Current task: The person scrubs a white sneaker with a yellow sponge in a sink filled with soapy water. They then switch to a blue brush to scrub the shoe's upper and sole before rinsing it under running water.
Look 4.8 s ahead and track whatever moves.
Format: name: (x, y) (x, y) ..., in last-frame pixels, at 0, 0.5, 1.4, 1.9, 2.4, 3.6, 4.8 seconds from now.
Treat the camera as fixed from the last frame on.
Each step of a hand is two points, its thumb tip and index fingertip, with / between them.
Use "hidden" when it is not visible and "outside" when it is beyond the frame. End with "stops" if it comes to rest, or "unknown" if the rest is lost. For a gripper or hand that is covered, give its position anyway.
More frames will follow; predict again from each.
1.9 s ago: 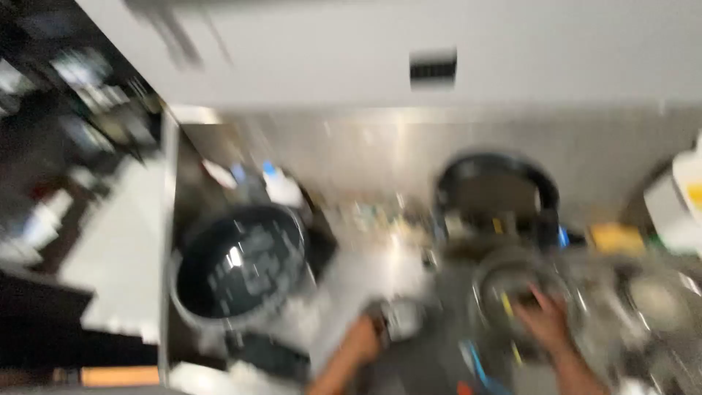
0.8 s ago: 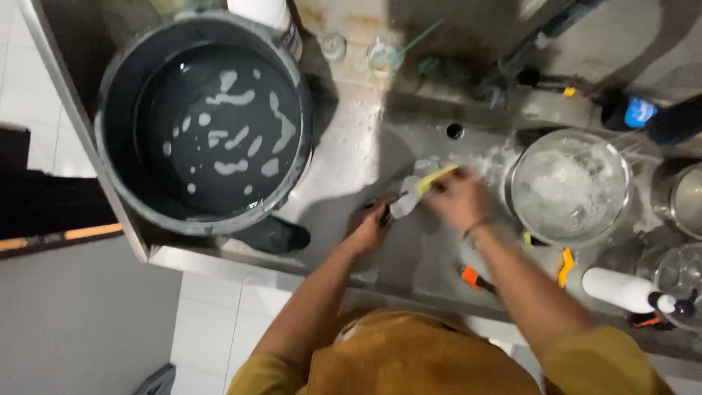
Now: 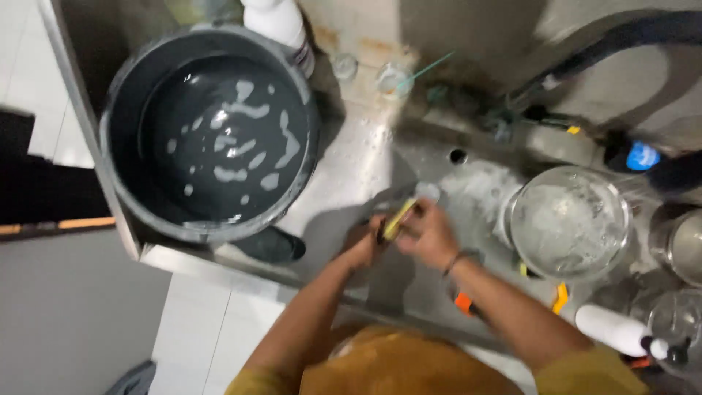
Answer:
yellow-bristled scrub brush: (400, 218) (422, 200) (409, 207) (422, 201) (431, 204) (530, 199) (397, 212)
left hand: (394, 239)/(389, 220) (391, 231)/(390, 213) (397, 232)/(394, 209) (394, 241)/(394, 215) (390, 246)/(395, 214) (402, 231)/(380, 213) (395, 231)/(396, 232)
right hand: (397, 236)/(405, 210) (417, 219)/(426, 207) (401, 234)/(409, 211) (409, 227)/(420, 204) (414, 223)/(424, 214) (516, 209)/(525, 199) (398, 210)/(404, 194)

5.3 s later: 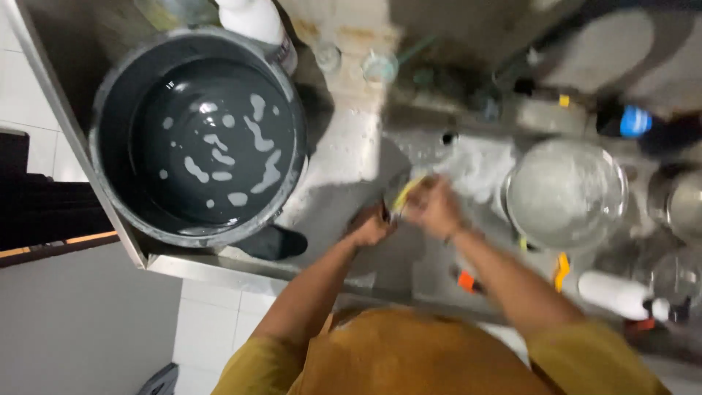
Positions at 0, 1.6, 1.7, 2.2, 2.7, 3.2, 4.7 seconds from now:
grey and white sneaker: (395, 205) (462, 185) (413, 200) (399, 203) (395, 209) (392, 204) (387, 211)
yellow-bristled scrub brush: (411, 192) (526, 227) (588, 214) (526, 176) (411, 178) (422, 174) (419, 181)
left hand: (395, 222)/(397, 216) (448, 228)/(452, 206) (410, 209)/(398, 205) (399, 223)/(388, 198) (392, 223)/(389, 199) (393, 225)/(391, 192) (382, 219)/(383, 213)
right hand: (403, 209)/(408, 191) (499, 272)/(498, 269) (554, 256)/(554, 258) (514, 181)/(524, 169) (402, 194)/(407, 181) (416, 193)/(422, 175) (411, 198)/(419, 180)

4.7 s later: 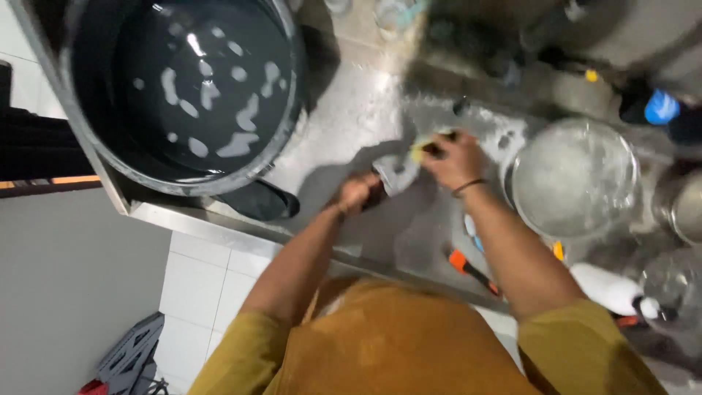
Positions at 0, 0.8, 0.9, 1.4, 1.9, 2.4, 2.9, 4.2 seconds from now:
grey and white sneaker: (391, 178) (397, 175) (395, 180) (400, 169) (395, 172) (393, 189) (395, 181) (404, 170)
yellow-bristled scrub brush: (431, 147) (449, 137) (396, 171) (473, 140) (394, 175) (397, 185) (415, 152) (396, 183)
left hand: (384, 185)/(385, 179) (379, 170)/(379, 181) (378, 176)/(379, 190) (382, 181)/(376, 179) (392, 197)/(394, 168) (397, 196)/(395, 161) (390, 200)/(390, 168) (392, 198)/(397, 163)
right hand: (420, 164)/(431, 146) (413, 154)/(425, 142) (405, 161)/(415, 146) (463, 151)/(477, 133) (387, 193)/(393, 174) (394, 203)/(398, 183) (407, 168)/(406, 149) (424, 165)/(425, 155)

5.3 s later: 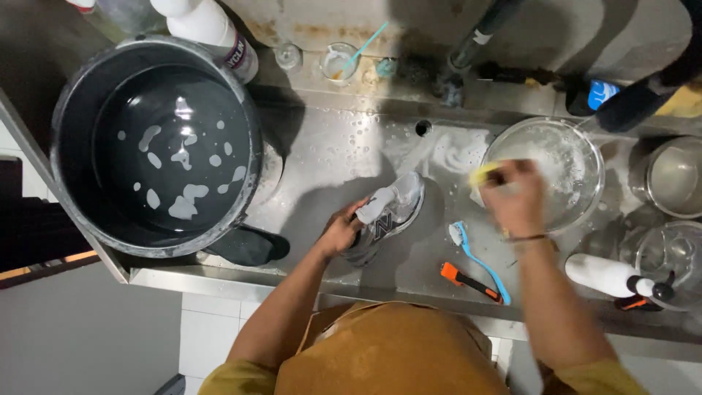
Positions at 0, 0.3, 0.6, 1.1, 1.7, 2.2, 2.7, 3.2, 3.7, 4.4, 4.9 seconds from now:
grey and white sneaker: (385, 216) (374, 210) (370, 211) (369, 214) (395, 224) (399, 237) (373, 231) (375, 226) (375, 228) (368, 233) (366, 230)
yellow-bristled scrub brush: (489, 174) (397, 201) (388, 202) (393, 200) (416, 171) (416, 188) (531, 183) (407, 189) (426, 174) (403, 209) (471, 177)
left hand: (363, 218)/(369, 197) (356, 218)/(361, 198) (351, 218)/(359, 202) (346, 217)/(356, 199) (397, 249)/(401, 229) (407, 257)/(414, 235) (400, 229)/(407, 211) (374, 241)/(367, 213) (372, 240)/(363, 211) (372, 242)/(363, 214) (379, 240)/(370, 202)
right hand: (475, 194)/(487, 177) (395, 214)/(406, 189) (386, 216)/(389, 200) (391, 214)/(396, 198) (393, 192)/(402, 180) (397, 204)/(411, 200) (520, 179)/(537, 177) (388, 211)/(396, 192) (408, 180)/(415, 171) (404, 216)/(403, 202) (467, 187)/(474, 166)

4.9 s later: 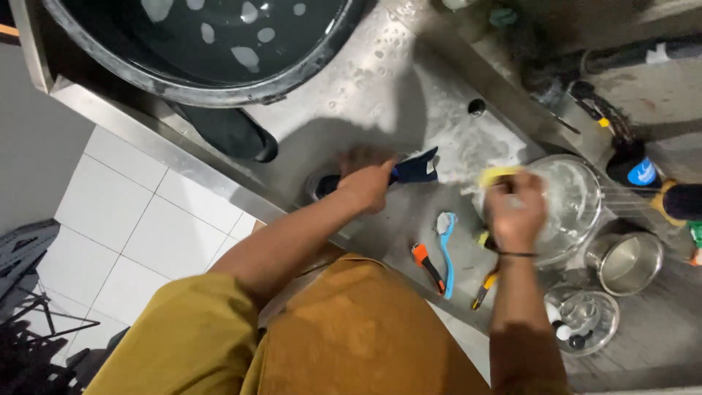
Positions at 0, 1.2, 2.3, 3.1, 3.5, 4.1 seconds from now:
grey and white sneaker: (382, 176) (369, 179) (421, 159) (416, 155) (435, 159) (418, 173)
yellow-bristled scrub brush: (500, 179) (401, 167) (503, 168) (440, 148) (411, 162) (448, 172)
left hand: (391, 193)/(400, 150) (367, 202)/(367, 165) (413, 186)/(388, 167) (401, 181)/(406, 152) (402, 195)/(414, 145) (382, 198)/(408, 164)
right hand: (491, 185)/(509, 169) (391, 190)/(405, 173) (491, 182)/(505, 171) (416, 164)/(435, 147) (405, 179)/(416, 161) (425, 186)/(442, 171)

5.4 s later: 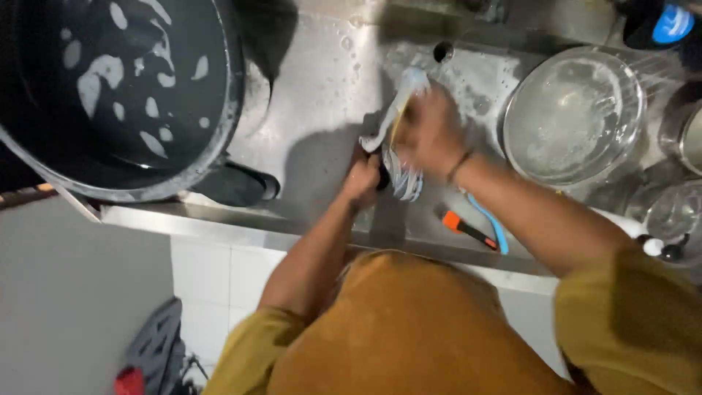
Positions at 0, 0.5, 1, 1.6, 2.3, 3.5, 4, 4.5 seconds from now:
grey and white sneaker: (399, 137) (400, 136) (388, 139) (379, 138) (381, 138) (432, 129) (410, 168) (384, 188)
yellow-bristled scrub brush: (403, 121) (413, 118) (564, 134) (389, 142) (421, 112) (450, 131) (465, 141) (545, 137)
left hand: (372, 146)/(375, 154) (371, 156)/(363, 143) (395, 198)/(380, 174) (356, 177)/(363, 130) (357, 173)/(363, 128) (431, 143)/(424, 105) (405, 154)/(387, 136) (371, 186)/(355, 143)
right hand: (403, 118)/(411, 92) (402, 164)/(409, 149) (550, 136)/(570, 123) (385, 151)/(397, 132) (410, 138)/(423, 121) (450, 149)/(469, 126) (455, 153)/(467, 127) (534, 141)/(546, 125)

